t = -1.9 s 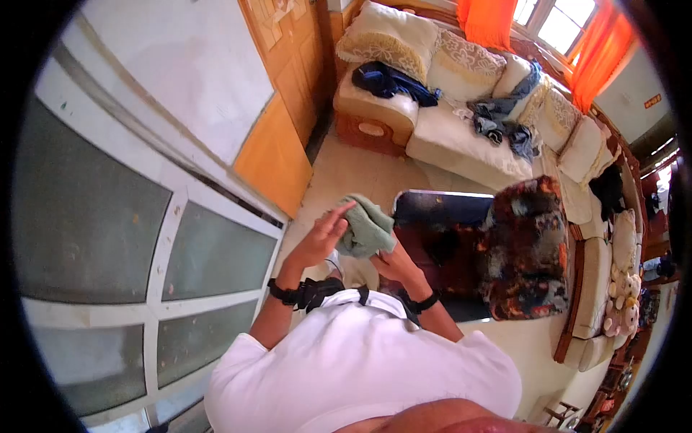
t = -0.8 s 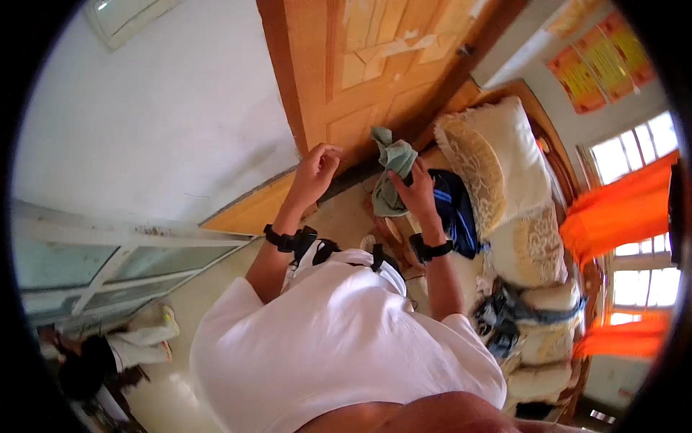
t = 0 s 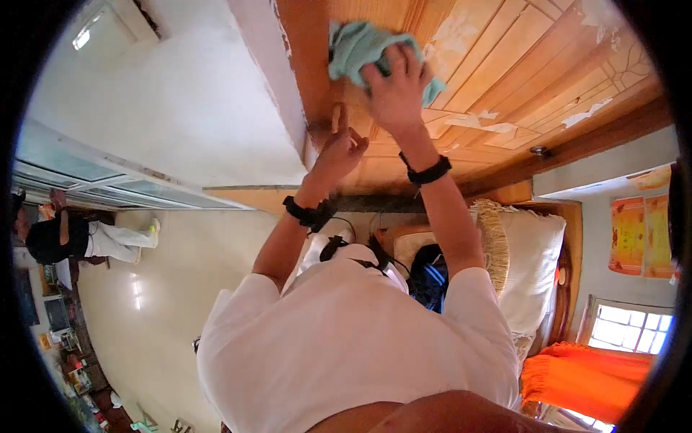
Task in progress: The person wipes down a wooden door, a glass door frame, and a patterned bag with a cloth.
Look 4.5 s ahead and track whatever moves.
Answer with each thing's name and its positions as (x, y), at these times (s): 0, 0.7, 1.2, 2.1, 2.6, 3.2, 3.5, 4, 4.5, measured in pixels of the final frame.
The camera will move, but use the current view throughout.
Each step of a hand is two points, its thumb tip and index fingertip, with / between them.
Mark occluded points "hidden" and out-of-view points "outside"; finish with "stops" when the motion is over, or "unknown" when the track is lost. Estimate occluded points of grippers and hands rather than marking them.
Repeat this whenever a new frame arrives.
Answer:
green cleaning cloth: (365, 52) (355, 69) (368, 123) (330, 95) (323, 121) (325, 123) (326, 84) (323, 129) (329, 124)
left hand: (367, 143)/(350, 114) (383, 146)/(381, 120) (397, 157)/(392, 140) (364, 142)/(333, 129) (356, 154)/(316, 128) (365, 159)/(338, 140) (358, 161)/(344, 152) (346, 167)/(340, 162) (352, 155)/(347, 147)
right hand: (363, 85)/(365, 69) (361, 93)/(356, 82) (373, 147)/(363, 137) (342, 111)/(344, 90) (341, 134)/(336, 116) (340, 137)/(338, 125) (331, 96)/(341, 82) (335, 138)/(334, 126) (342, 127)/(341, 111)

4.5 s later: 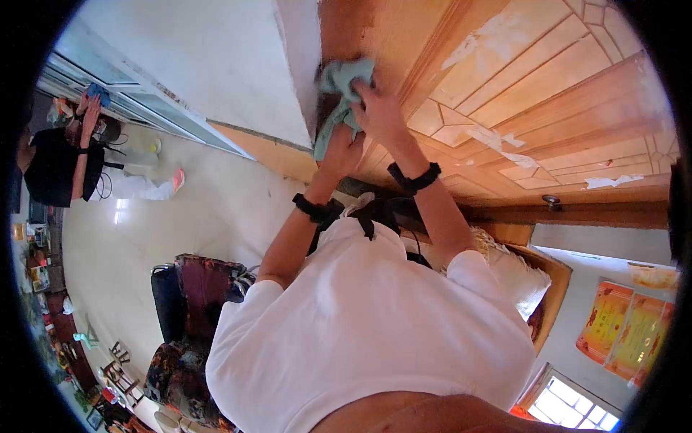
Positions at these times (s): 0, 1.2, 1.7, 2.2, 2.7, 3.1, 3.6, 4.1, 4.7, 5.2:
green cleaning cloth: (343, 89) (419, 102) (409, 131) (405, 130) (425, 107) (391, 147) (441, 123) (466, 151) (400, 147) (490, 127)
paneled wooden door: (508, 114) (508, 114) (508, 114) (508, 114) (508, 114) (508, 114) (508, 114) (508, 114) (508, 114) (544, 135)
left hand: (359, 131)/(357, 121) (391, 86)/(391, 66) (413, 144)/(424, 133) (381, 134)/(375, 127) (410, 122)/(400, 118) (367, 151)/(365, 136) (371, 139)/(372, 129) (362, 133)/(356, 108) (362, 135)/(353, 108) (406, 126)/(407, 120)
right hand: (356, 96)/(360, 80) (468, 155)/(472, 153) (436, 182)/(451, 176) (456, 162)/(446, 168) (475, 131)/(451, 114) (423, 160)/(417, 155) (451, 133)/(443, 121) (456, 156)/(461, 148) (405, 158)/(415, 144) (462, 128)/(478, 112)

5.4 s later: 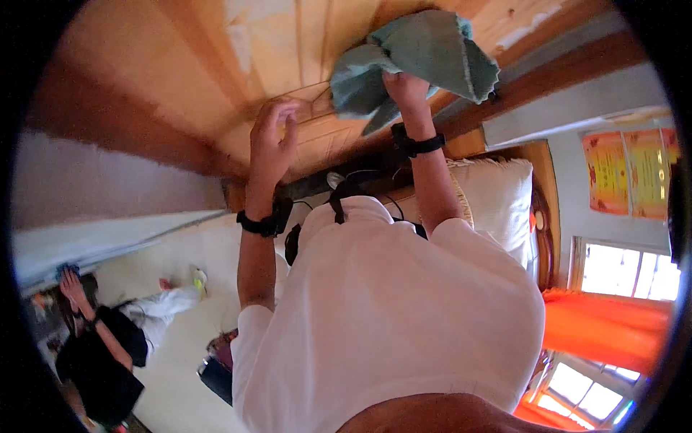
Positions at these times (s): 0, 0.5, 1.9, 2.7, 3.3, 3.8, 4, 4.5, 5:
green cleaning cloth: (413, 60) (407, 56) (465, 79) (452, 75) (439, 73) (440, 61) (430, 54) (394, 38) (401, 12)
paneled wooden door: (308, 54) (319, 24) (309, 78) (329, 87) (342, 56) (295, 45) (281, 15) (279, 12) (269, 6)
left hand: (294, 117)/(294, 108) (328, 90)/(331, 85) (273, 84)/(244, 66) (259, 109)/(240, 93) (282, 134)/(279, 121) (307, 103)/(309, 95) (308, 92)/(309, 82) (281, 73)/(283, 55) (258, 91)/(257, 72)
right hand: (378, 67)/(385, 49) (398, 56)/(407, 31) (467, 64)/(469, 64) (456, 69)/(461, 62) (457, 70)/(458, 61) (443, 53)/(450, 45) (434, 42)/(438, 35) (406, 18)/(408, 21) (398, 16)/(401, 14)

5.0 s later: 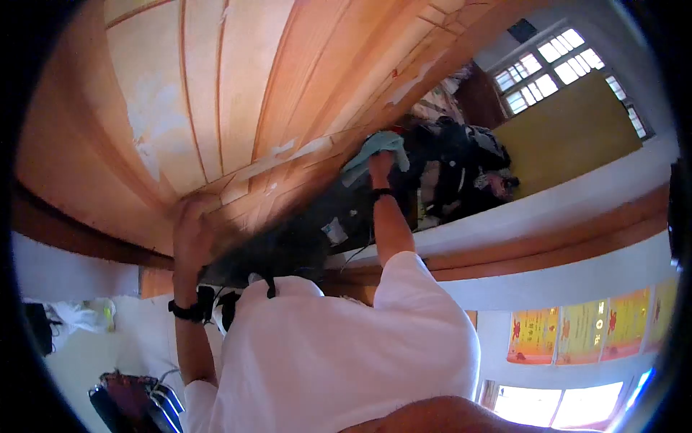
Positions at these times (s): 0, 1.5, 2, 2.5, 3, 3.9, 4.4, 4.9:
green cleaning cloth: (378, 148) (220, 229) (223, 265) (124, 341) (121, 356) (112, 336) (157, 291) (191, 277)
paneled wooden door: (254, 108) (237, 141) (237, 141) (188, 150) (164, 157) (259, 144) (324, 164) (341, 208)
left hand: (206, 219)/(210, 200) (188, 317)/(177, 309) (222, 295)/(196, 272) (122, 387)/(108, 386) (106, 370)/(95, 372) (99, 357)/(87, 362) (153, 306)/(123, 289) (178, 281)/(171, 254)
right hand: (374, 152)/(377, 150) (220, 240)/(212, 229) (246, 272)/(224, 265) (285, 73)/(288, 67) (257, 64)/(259, 62) (352, 120)/(355, 114) (402, 185)/(407, 181) (416, 234)/(422, 225)

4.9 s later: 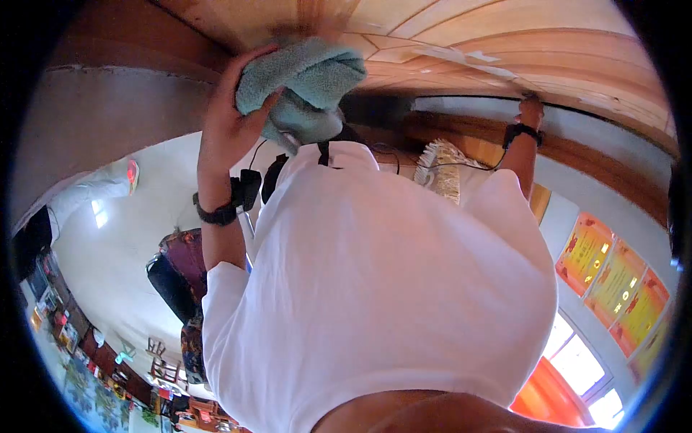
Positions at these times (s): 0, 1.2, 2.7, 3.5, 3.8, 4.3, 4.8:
green cleaning cloth: (301, 87) (328, 104) (91, 217) (116, 192) (70, 214) (58, 210) hidden
paneled wooden door: (476, 49) (424, 60) (143, 282) stops
left hand: (276, 95)/(272, 55) (301, 98)/(300, 61) (82, 205)/(57, 225) (112, 222)/(86, 204) (76, 250)/(49, 233) unknown
right hand: (521, 107)/(528, 102) (519, 141)/(524, 145) (482, 136)/(488, 130) (148, 209)/(125, 196) (94, 223)/(81, 204) (56, 210)/(55, 192) unknown

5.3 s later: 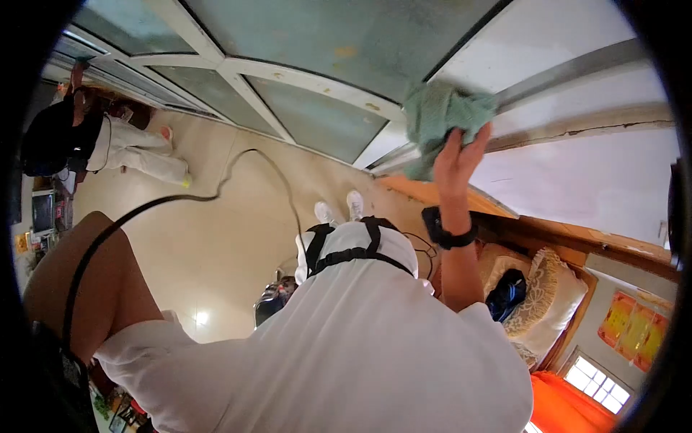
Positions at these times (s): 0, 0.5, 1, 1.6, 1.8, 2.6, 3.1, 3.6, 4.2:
green cleaning cloth: (443, 119) (425, 126) (463, 102) (448, 111) (424, 122) (476, 108) (479, 98) (481, 81) (436, 106)
left hand: (401, 308)/(436, 279) (421, 190)/(441, 153) (456, 130)/(455, 111) (411, 107)/(408, 99) (397, 117)/(396, 111) (478, 112)/(490, 87) (448, 107)/(466, 75) (452, 93)/(446, 53) (391, 130)/(389, 112)
right hand: (454, 129)/(474, 106) (437, 132)/(458, 111) (468, 121)/(494, 104) (454, 128)/(481, 105) (426, 137)/(444, 112) (439, 140)/(456, 105) (462, 113)/(490, 81) (472, 114)/(476, 88) (434, 119)/(437, 99)

